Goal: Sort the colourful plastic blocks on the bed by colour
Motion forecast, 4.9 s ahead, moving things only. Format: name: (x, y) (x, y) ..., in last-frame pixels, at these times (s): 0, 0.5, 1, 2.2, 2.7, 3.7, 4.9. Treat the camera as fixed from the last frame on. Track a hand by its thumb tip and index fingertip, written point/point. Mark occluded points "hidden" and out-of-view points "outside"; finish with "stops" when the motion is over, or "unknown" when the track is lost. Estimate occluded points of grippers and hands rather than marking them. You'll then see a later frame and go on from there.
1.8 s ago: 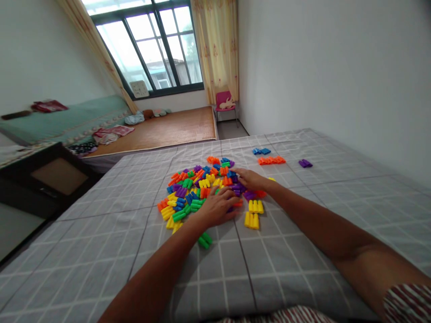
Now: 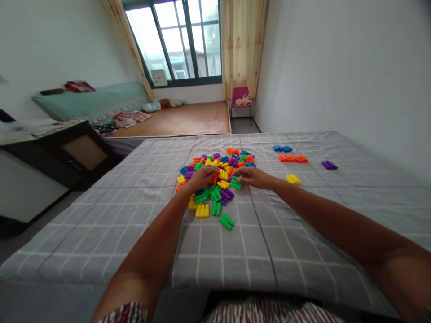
orange plastic block: hidden hidden hidden (251, 168) (251, 168) (278, 157) (278, 159)
blue plastic block: hidden hidden hidden (245, 178) (241, 176) (227, 176) (217, 175)
left hand: (213, 174)/(221, 174) (211, 177)/(220, 178) (211, 176)/(220, 178) (230, 177)/(231, 167) (242, 183)/(244, 171) (228, 183)/(230, 173) (200, 165)/(207, 161)
right hand: (237, 182)/(231, 179) (249, 156)/(245, 154) (244, 176)/(238, 173) (256, 173)/(249, 166) (252, 175)/(246, 168) (278, 160)/(273, 152) (228, 170)/(224, 169)

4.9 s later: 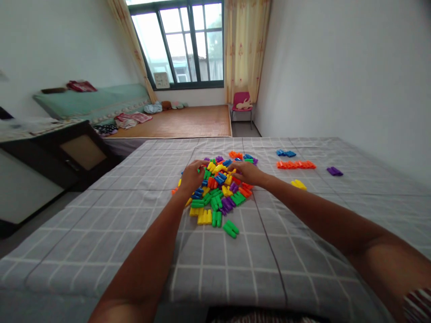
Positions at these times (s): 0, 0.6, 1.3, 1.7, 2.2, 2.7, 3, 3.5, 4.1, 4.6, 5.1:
blue plastic block: hidden (262, 160) (283, 146) (280, 149) stops
left hand: (203, 168)/(211, 164) (208, 175)/(213, 173) (207, 177)/(212, 177) (207, 177)/(212, 177) (207, 177)/(212, 177) (207, 177)/(212, 177) (205, 173)/(212, 171) (199, 173)/(208, 170) (200, 175)/(206, 174) stops
right hand: (232, 175)/(228, 173) (258, 169)/(254, 159) (283, 151)/(281, 145) (281, 155)/(277, 146) (278, 155)/(275, 147) (292, 159)/(289, 154) (289, 149)/(286, 143) (231, 167)/(225, 165) (250, 162)/(243, 162) (239, 166)/(236, 163) (235, 163)/(235, 160)

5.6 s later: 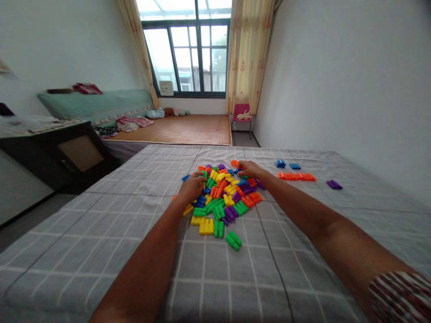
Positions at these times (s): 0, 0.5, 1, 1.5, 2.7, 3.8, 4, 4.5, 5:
blue plastic block: (238, 171) (265, 157) (287, 161) stops
blue plastic block: hidden (249, 165) (249, 165) (249, 165) (250, 164) (291, 163) stops
left hand: (203, 184)/(208, 182) (203, 182)/(207, 181) (203, 182)/(206, 182) (203, 182)/(206, 182) (190, 175)/(194, 173) (193, 176)/(197, 175) (202, 176)/(207, 175) (218, 190)/(223, 189) (215, 187)/(219, 182)
right hand: (239, 174)/(238, 170) (268, 162)/(261, 154) (290, 165)/(285, 159) (288, 168)/(284, 162) (249, 164)/(249, 158) (286, 157)/(289, 160) (276, 154)/(276, 155) (241, 186)/(237, 180) (257, 196)/(260, 195)

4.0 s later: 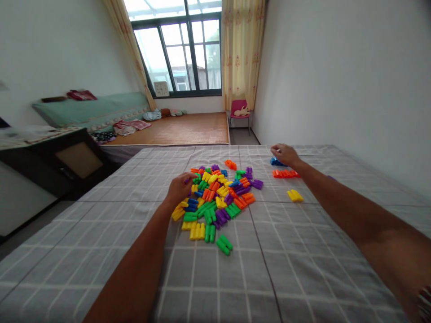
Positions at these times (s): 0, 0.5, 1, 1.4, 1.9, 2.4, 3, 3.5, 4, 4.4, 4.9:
purple plastic block: hidden hidden (256, 201) (261, 202) (348, 182) (341, 183) (346, 178) (341, 178) (343, 177) (332, 176) (334, 178)
left hand: (193, 180)/(199, 178) (210, 193)/(216, 191) (207, 190)/(212, 184) (207, 189)/(211, 183) (207, 187)/(210, 181) (207, 188)/(209, 180) (206, 187)/(207, 180) (207, 187)/(208, 180) stops
right hand: (270, 152)/(270, 153) (234, 188)/(230, 182) (249, 198)/(253, 197) (263, 202)/(258, 197) (346, 178)/(346, 179) (334, 187)/(338, 182) (341, 178)/(349, 177) (346, 183)/(345, 179) (344, 177)/(346, 175) (332, 175)/(334, 175) (341, 171)/(343, 172)

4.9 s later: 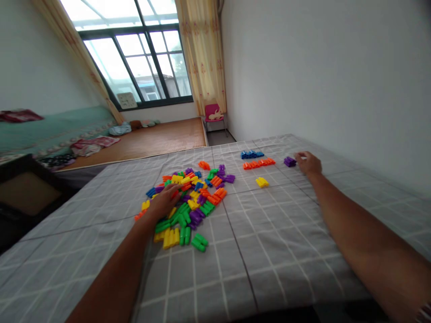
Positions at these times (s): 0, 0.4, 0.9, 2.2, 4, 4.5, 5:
purple plastic block: hidden hidden hidden hidden (232, 158) (297, 159) hidden
left hand: (180, 194)/(183, 187) (173, 192)/(182, 185) (160, 191)/(167, 186) (170, 189)/(170, 184) (189, 193)/(191, 190) (191, 195)/(191, 194) (201, 207)/(206, 203)
right hand: (294, 155)/(296, 155) (260, 159)/(257, 158) (219, 179)/(214, 178) (202, 194)/(197, 192) (239, 157)/(239, 158) (297, 154)/(300, 153) (287, 148)/(284, 147)

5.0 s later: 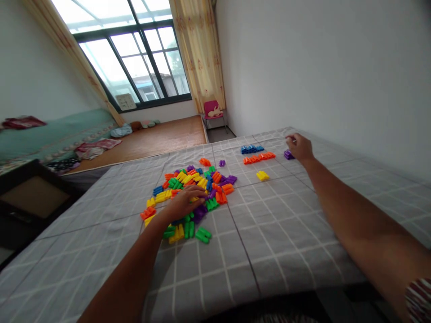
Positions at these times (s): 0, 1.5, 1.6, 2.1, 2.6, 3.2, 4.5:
yellow plastic block: hidden hidden (200, 184) (208, 172) (261, 169) (261, 174) (262, 173)
orange plastic block: hidden hidden hidden (218, 189) (218, 189) (218, 189) (250, 165)
left hand: (203, 201)/(208, 197) (184, 195)/(184, 197) (184, 194)/(184, 197) (184, 193)/(183, 196) (185, 192)/(183, 195) (184, 190)/(186, 190) (185, 192)/(189, 192)
right hand: (287, 141)/(284, 140) (200, 187)/(201, 181) (199, 187)/(200, 182) (211, 177)/(206, 168) (265, 175)/(256, 167) (260, 173)/(255, 166) (252, 162)/(252, 161)

